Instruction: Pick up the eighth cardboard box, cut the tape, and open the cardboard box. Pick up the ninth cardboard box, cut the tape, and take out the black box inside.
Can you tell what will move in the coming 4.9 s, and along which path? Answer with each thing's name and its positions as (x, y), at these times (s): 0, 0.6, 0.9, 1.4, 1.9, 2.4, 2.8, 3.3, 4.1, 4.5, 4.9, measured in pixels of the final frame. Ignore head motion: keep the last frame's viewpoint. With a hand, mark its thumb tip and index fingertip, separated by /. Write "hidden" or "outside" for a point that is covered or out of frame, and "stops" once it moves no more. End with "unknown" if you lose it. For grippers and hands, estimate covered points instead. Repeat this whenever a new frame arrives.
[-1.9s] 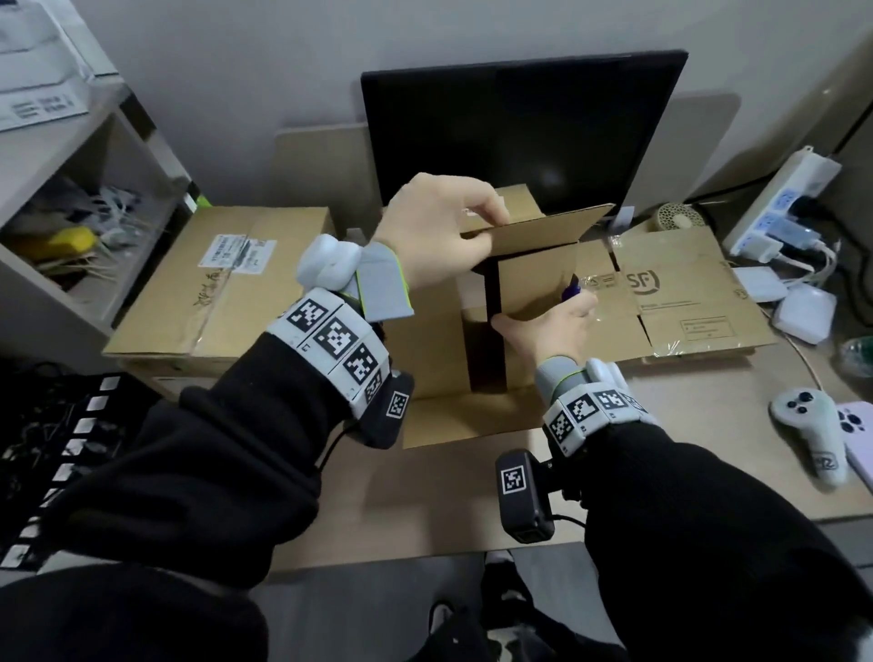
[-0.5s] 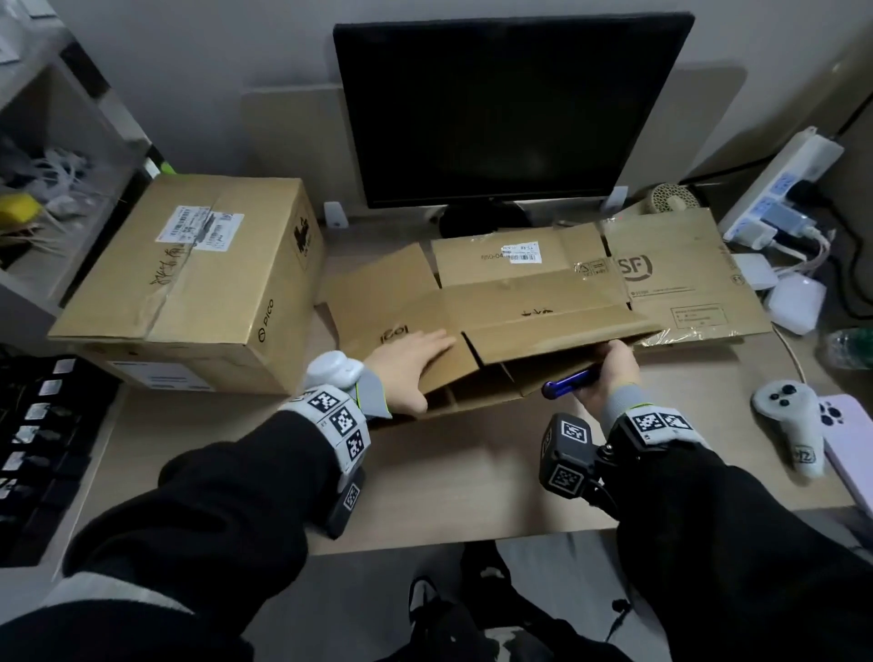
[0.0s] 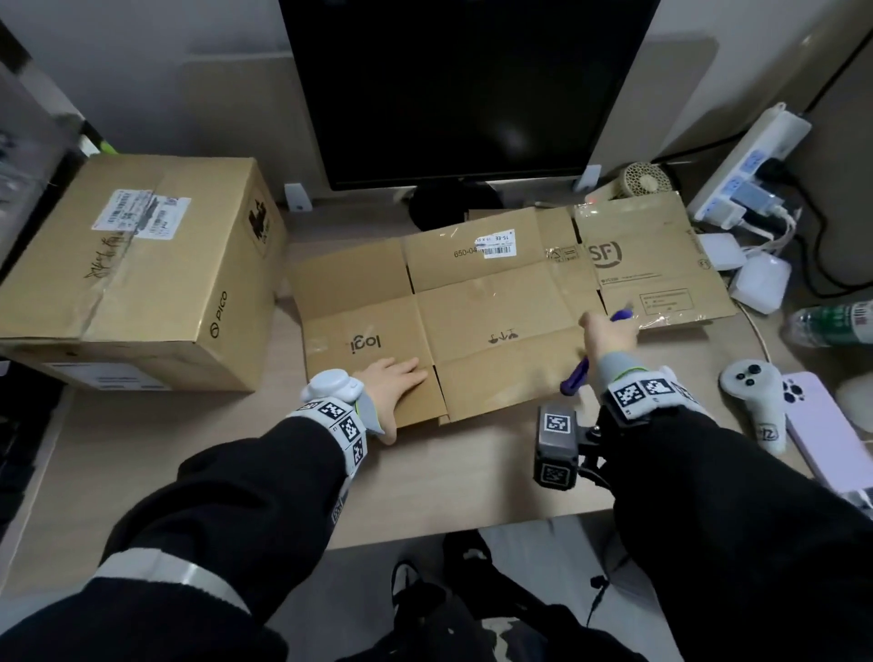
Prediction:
logi cardboard box: (447, 321) (439, 342) (433, 349) (422, 345) (479, 300) (477, 330) (476, 325) (482, 279) (521, 245) stops
PICO cardboard box: (147, 270) (147, 270) (147, 270) (147, 270) (147, 270) (147, 270) (147, 270) (147, 270) (178, 275) (176, 276) (223, 289)
blue utility knife: (592, 355) (526, 335) (545, 294) (557, 301) (622, 254) (547, 254) (537, 255) (445, 230) (280, 300) (265, 322) (327, 324)
left hand: (386, 439)/(424, 369) (417, 376)/(412, 360) (416, 357)/(372, 313) (405, 357)/(357, 299) (469, 292)/(455, 239) (477, 309)/(487, 261) (477, 308)/(484, 261) (403, 224)/(407, 223) (104, 288)/(58, 268) (110, 297)/(43, 279) (142, 323)/(87, 323)
right hand: (584, 322)/(602, 321) (503, 322)/(513, 312) (522, 307)/(545, 306) (529, 299)/(537, 291) (606, 237)/(613, 241) (528, 271)/(554, 261) (521, 270)/(545, 265) (442, 251)/(454, 228) (220, 288)/(258, 288) (200, 308)/(244, 301) (279, 297)/(307, 303)

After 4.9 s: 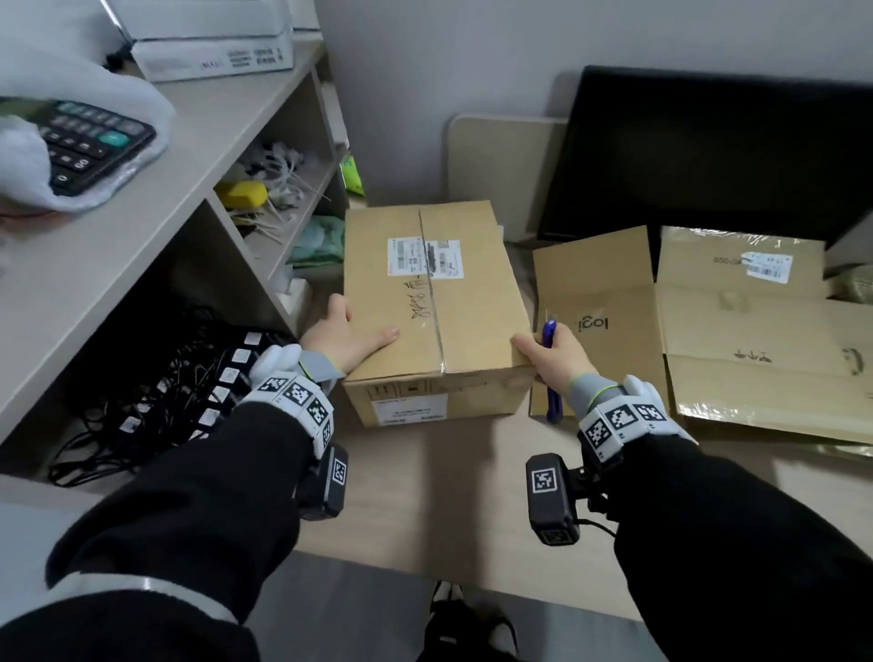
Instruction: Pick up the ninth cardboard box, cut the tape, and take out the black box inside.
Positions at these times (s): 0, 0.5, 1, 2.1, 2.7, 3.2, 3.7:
PICO cardboard box: (434, 307) (446, 321) (443, 321) (447, 348) (441, 346) (444, 344) (444, 340)
blue utility knife: (551, 369) (578, 390) (596, 372) (425, 217) hidden hidden hidden
left hand: (395, 330)/(351, 319) (396, 354)/(377, 353) (436, 312)/(419, 270) (420, 257)/(405, 221) (432, 261)/(409, 220) (407, 258)/(409, 223) (400, 258)/(407, 221)
right hand: (514, 333)/(532, 343) (540, 342)/(556, 362) (538, 344)/(566, 357) (413, 222)/(419, 229) (407, 227)/(412, 234) (418, 245)/(425, 230) (417, 246)/(421, 251)

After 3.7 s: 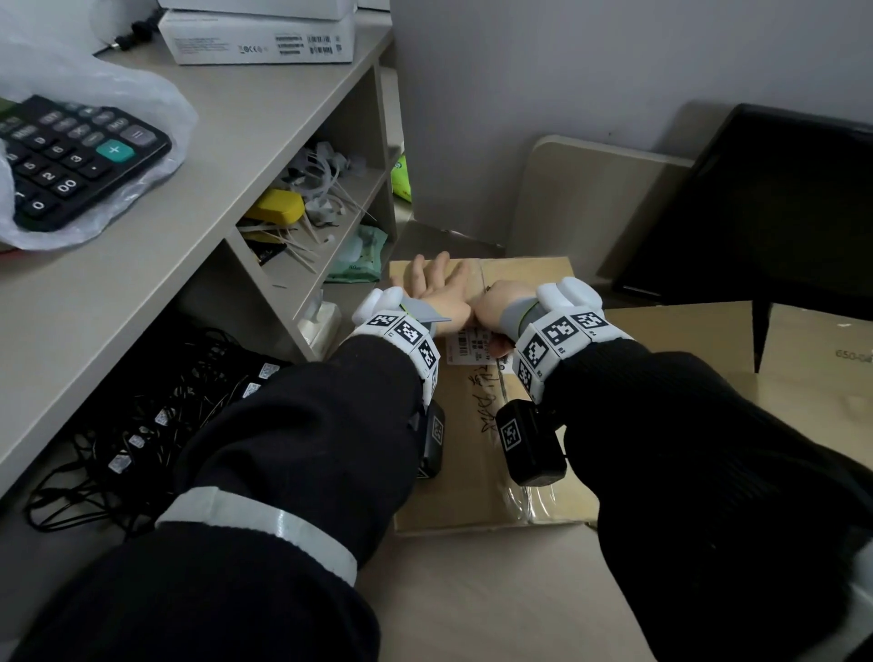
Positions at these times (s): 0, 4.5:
PICO cardboard box: (484, 396) (502, 406)
left hand: (451, 310)/(464, 262) (444, 416)/(480, 373)
right hand: (474, 302)/(476, 302) (560, 571)/(567, 619)

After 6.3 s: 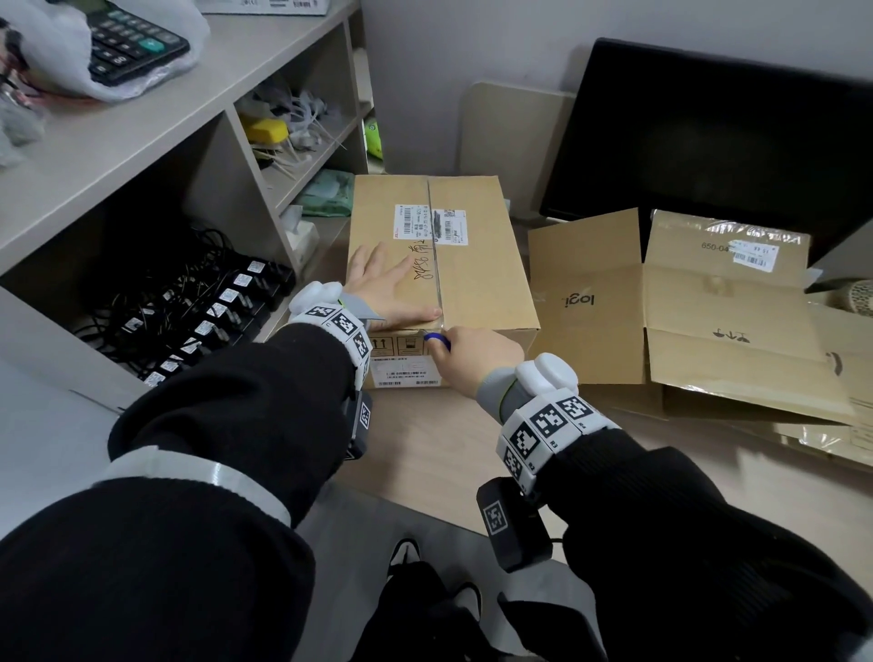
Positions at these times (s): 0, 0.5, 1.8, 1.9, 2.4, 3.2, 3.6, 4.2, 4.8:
PICO cardboard box: (436, 273) (436, 274) (399, 301) (400, 299) (414, 281) (402, 260) stops
blue utility knife: (438, 338) (509, 335) (437, 217) (443, 217) (487, 225) (509, 283) (542, 268) (529, 274) (528, 269)
left hand: (439, 314)/(411, 255) (438, 315)/(411, 255) (401, 301)/(339, 235) (400, 301)/(351, 233) (391, 293)/(410, 204) (500, 258)/(476, 235) (509, 251)/(507, 223) (499, 240)/(509, 222) (499, 241)/(507, 221)
right hand: (438, 333)/(453, 358) (509, 331)/(524, 364) (416, 241)/(457, 229) (414, 242)/(466, 223) (453, 242)/(499, 240) (495, 293)/(497, 309) (538, 263)/(540, 279) (534, 271)/(522, 278) (532, 267)/(520, 277)

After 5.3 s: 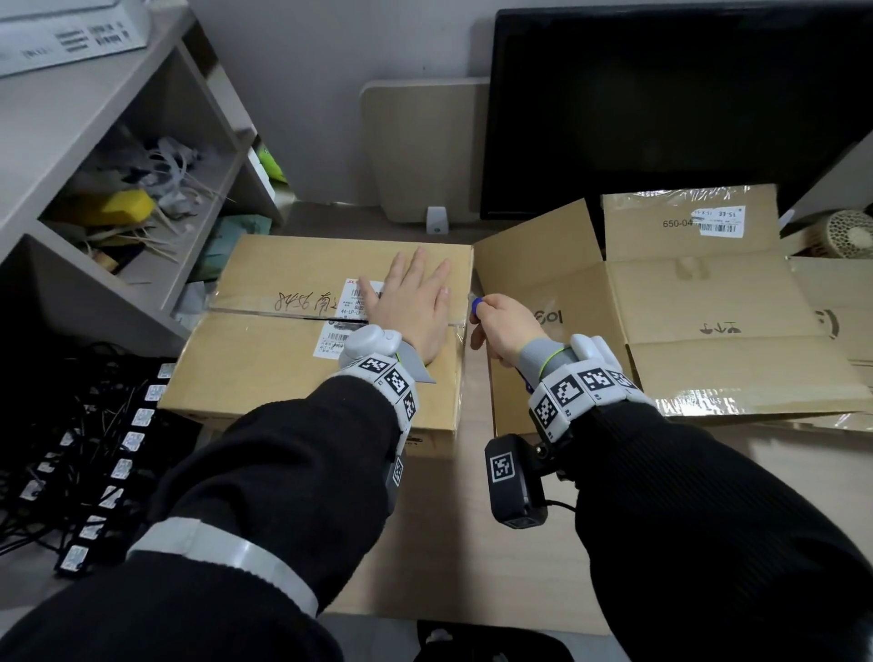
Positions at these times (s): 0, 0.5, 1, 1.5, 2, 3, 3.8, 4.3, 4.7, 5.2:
PICO cardboard box: (327, 336) (326, 336) (323, 337) (324, 338) (324, 342) (320, 376) (318, 412) (334, 392) (332, 419) (348, 417)
blue utility knife: (477, 310) (475, 330) (474, 343) (472, 359) (510, 339) (440, 308) (433, 332) (435, 339) (443, 325) (513, 223)
left hand: (442, 284)/(446, 256) (441, 284)/(445, 255) (443, 286)/(445, 254) (443, 288)/(445, 254) (451, 307)/(447, 271) (425, 367)/(376, 345) (319, 544)/(360, 446) (354, 518)/(325, 450) (378, 508)/(342, 433) (355, 518)/(333, 466)
right hand: (483, 307)/(474, 323) (484, 330)/(477, 345) (485, 345)/(482, 360) (478, 360)/(483, 377) (504, 333)/(506, 348) (428, 321)/(455, 331) (427, 359)/(440, 330) (427, 360)/(444, 340) (433, 339)/(452, 329) (504, 226)/(523, 253)

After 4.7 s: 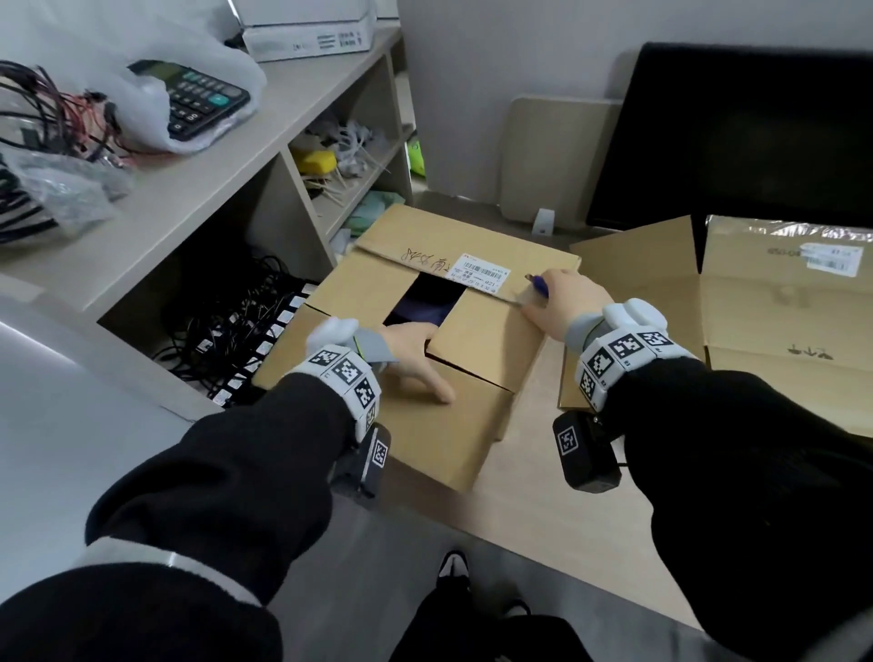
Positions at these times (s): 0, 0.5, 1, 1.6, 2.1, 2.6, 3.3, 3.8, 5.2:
PICO cardboard box: (434, 334) (462, 318) (465, 299) (482, 313) (476, 318) (475, 323) (485, 337) (458, 331) (446, 334)
blue utility knife: (539, 285) (636, 200) (646, 181) (653, 197) (621, 284) (694, 379) (643, 438) hidden hidden
black product box: (426, 300) (426, 300) (426, 300) (426, 300) (426, 300) (426, 300) (426, 300) (426, 300) (442, 312)
left hand: (458, 401)/(436, 352) (452, 376)/(439, 347) (589, 333)/(561, 387) (612, 378)/(581, 334) (621, 423)/(558, 341) (597, 414)/(562, 342) (461, 310)/(434, 305) (432, 276)/(392, 238) (428, 282)/(413, 261)
right hand: (528, 294)/(546, 292) (614, 201)/(625, 227) (619, 190)/(628, 205) (617, 219)/(634, 170) (598, 296)/(614, 312) (681, 398)/(684, 407) (630, 420)/(628, 425) (635, 416)/(634, 424) (492, 294)/(498, 314)

